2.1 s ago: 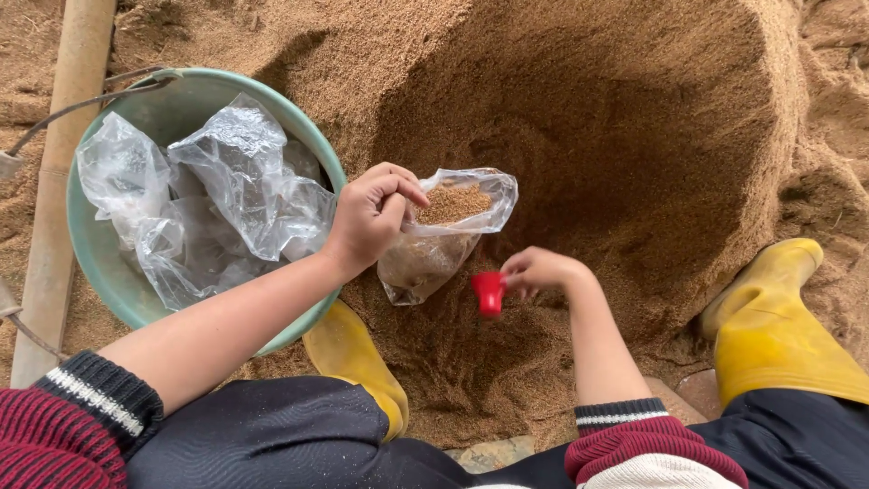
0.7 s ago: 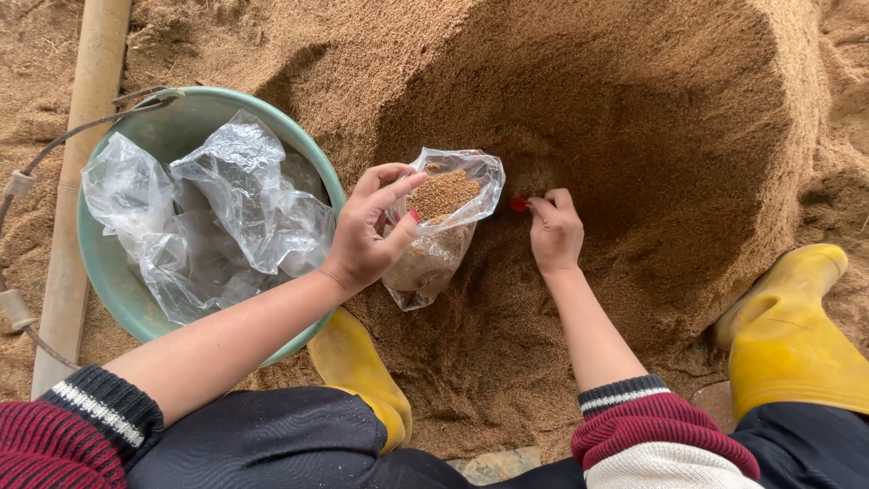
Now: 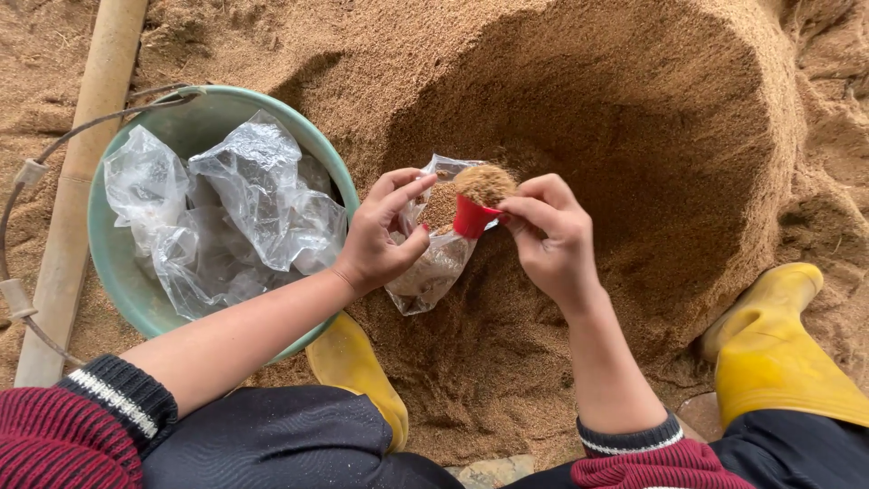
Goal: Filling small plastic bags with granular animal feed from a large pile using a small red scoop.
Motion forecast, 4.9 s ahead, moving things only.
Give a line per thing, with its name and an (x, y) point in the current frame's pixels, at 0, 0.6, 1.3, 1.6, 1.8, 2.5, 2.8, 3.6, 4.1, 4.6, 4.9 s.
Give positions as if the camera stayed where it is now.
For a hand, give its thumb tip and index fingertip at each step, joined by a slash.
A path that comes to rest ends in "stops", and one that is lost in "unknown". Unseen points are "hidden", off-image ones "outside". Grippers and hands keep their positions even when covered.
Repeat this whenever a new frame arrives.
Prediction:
small red scoop: (477, 211) (525, 174) (490, 201) (518, 186) (529, 162) (452, 202) (507, 187) (512, 211) (529, 176) (468, 213) (488, 182)
clear plastic bag of feed: (434, 238) (439, 222) (439, 213) (446, 219) (446, 225) (438, 249) (440, 227) (448, 217) (446, 219) (440, 236) (441, 228)
left hand: (422, 227)/(434, 177) (408, 210)/(407, 155) (407, 211)/(411, 150) (421, 224)/(423, 160) (423, 229)/(423, 164) (428, 244)/(431, 171) (423, 231)/(418, 160) (420, 227)/(418, 156) (421, 232)/(420, 158) (428, 244)/(433, 168) (424, 232)/(425, 157)
right hand: (499, 209)/(498, 209) (552, 179)/(538, 181) (506, 204)/(501, 200) (524, 202)/(520, 206) (532, 182)/(525, 188) (479, 205)/(469, 205) (535, 186)/(521, 174) (512, 207)/(506, 206) (521, 194)/(521, 192) (494, 196)/(484, 203) (518, 167)/(494, 178)

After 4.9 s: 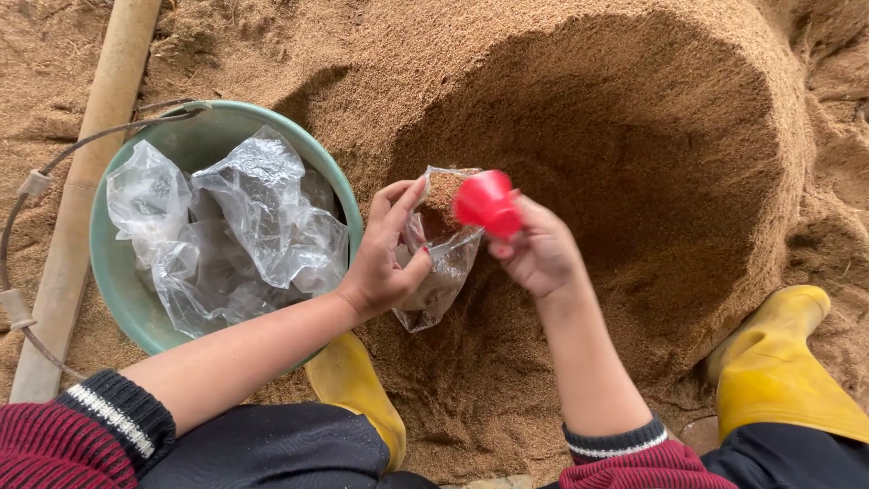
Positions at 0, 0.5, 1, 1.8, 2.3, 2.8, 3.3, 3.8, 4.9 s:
small red scoop: (489, 204) (511, 235) (528, 259) stops
clear plastic bag of feed: (439, 250) (440, 238) (438, 237) (435, 239) (434, 252) (433, 293) (454, 342) (451, 334) (484, 331)
left hand: (421, 254)/(424, 178) (405, 240)/(403, 168) (408, 244)/(409, 172) (413, 247)/(412, 178) (420, 259)/(433, 196) (429, 302)/(413, 260) (390, 317)/(391, 310) (405, 275)/(406, 257) (446, 282)/(451, 273)
right hand: (520, 189)/(495, 199) (499, 200)/(496, 195) (508, 210)/(503, 199) (512, 225)/(508, 211) (492, 172)/(498, 134) (493, 272)/(481, 251) (490, 360)/(506, 348) (532, 329)/(540, 329) (547, 335)/(532, 323)

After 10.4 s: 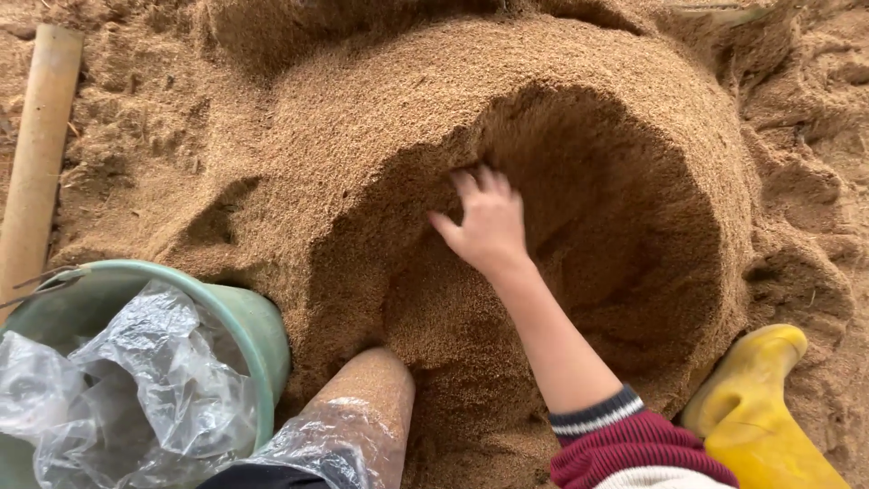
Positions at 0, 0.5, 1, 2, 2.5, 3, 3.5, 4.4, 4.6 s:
small red scoop: hidden hidden hidden hidden (483, 356) (472, 375) (496, 419) outside (440, 448)
clear plastic bag of feed: (349, 428) (349, 428) (349, 428) (349, 428) (331, 424) (354, 422) (414, 409) (401, 413) (399, 419)
right hand: (428, 215)/(453, 175) (435, 237)/(450, 192) (445, 289)/(455, 260) (439, 379)/(424, 361) (493, 368)/(486, 365) (485, 394)/(479, 394) (509, 442)/(503, 442) (458, 476)/(440, 482) (466, 438)/(458, 445)

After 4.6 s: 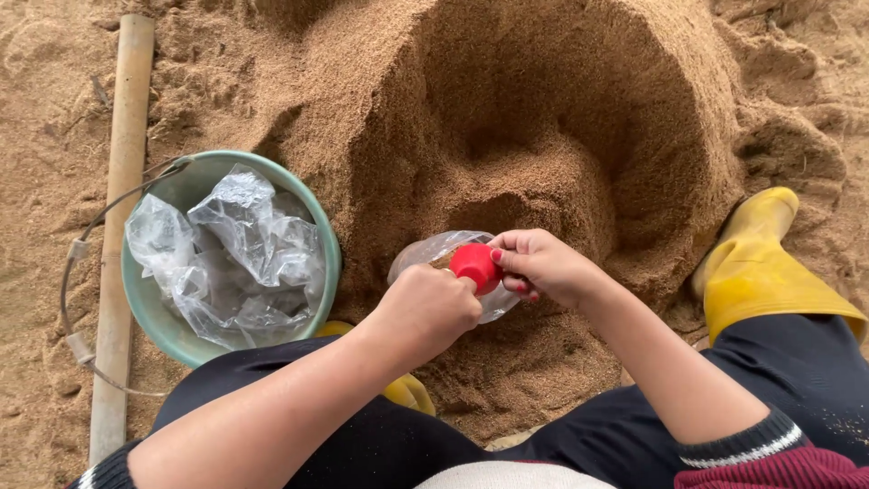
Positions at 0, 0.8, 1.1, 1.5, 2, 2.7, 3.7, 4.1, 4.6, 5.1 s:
small red scoop: (475, 268) (539, 222) (539, 320) (513, 270) (509, 223) (471, 277) (525, 306) (512, 257) (505, 220) (447, 299)
clear plastic bag of feed: (440, 264) (467, 273) (469, 274) (443, 285) (454, 285) (449, 293) (447, 287) (443, 288) (444, 280) (434, 275)
left hand: (447, 305)/(451, 318) (449, 295)/(456, 304) (444, 302)/(447, 308) (428, 297)/(424, 281) (434, 295)/(421, 273) (398, 324)/(429, 261) (405, 297)/(430, 259) (396, 291)/(434, 249) (397, 284)/(439, 246) (418, 263)/(440, 238)
right hand: (496, 255)/(490, 264) (564, 205)/(551, 216) (544, 309)/(537, 313) (521, 273)/(522, 276) (510, 241)/(510, 242) (504, 296)/(488, 297) (526, 290)/(524, 296) (515, 263)/(518, 262) (503, 227)/(508, 230) (465, 287)/(459, 292)

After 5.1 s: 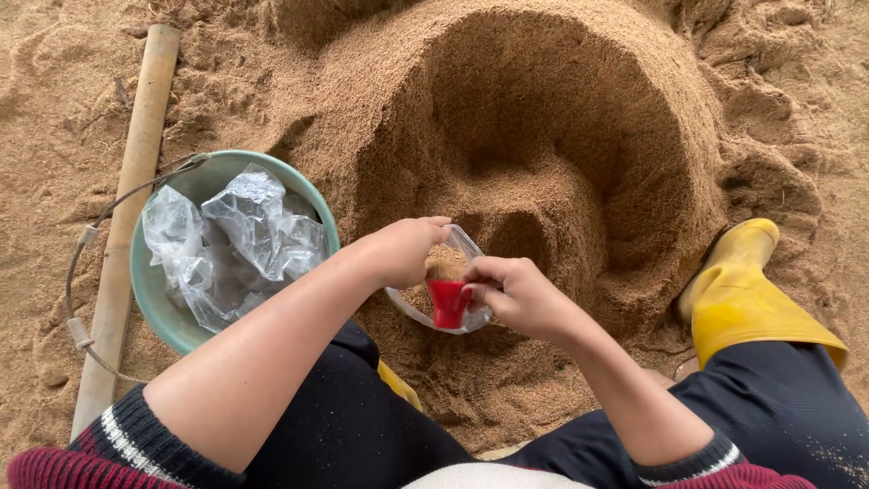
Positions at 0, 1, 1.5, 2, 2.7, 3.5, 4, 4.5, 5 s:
small red scoop: (449, 297) (483, 294) (499, 255) (489, 206) (441, 293) hidden hidden (499, 236) (480, 207)
left hand: (422, 265)/(444, 243) (400, 266)/(449, 241) (401, 270)/(442, 241) (398, 258)/(437, 235) (405, 255)/(440, 234) (395, 256)/(439, 228) stops
right hand: (467, 287)/(461, 291) (488, 289)/(487, 285) (506, 263)/(511, 266) (497, 225)/(502, 232) (462, 271)/(450, 282) (547, 292)/(547, 293) (526, 283)/(522, 287) (495, 253)/(494, 255) (490, 232)/(481, 231)

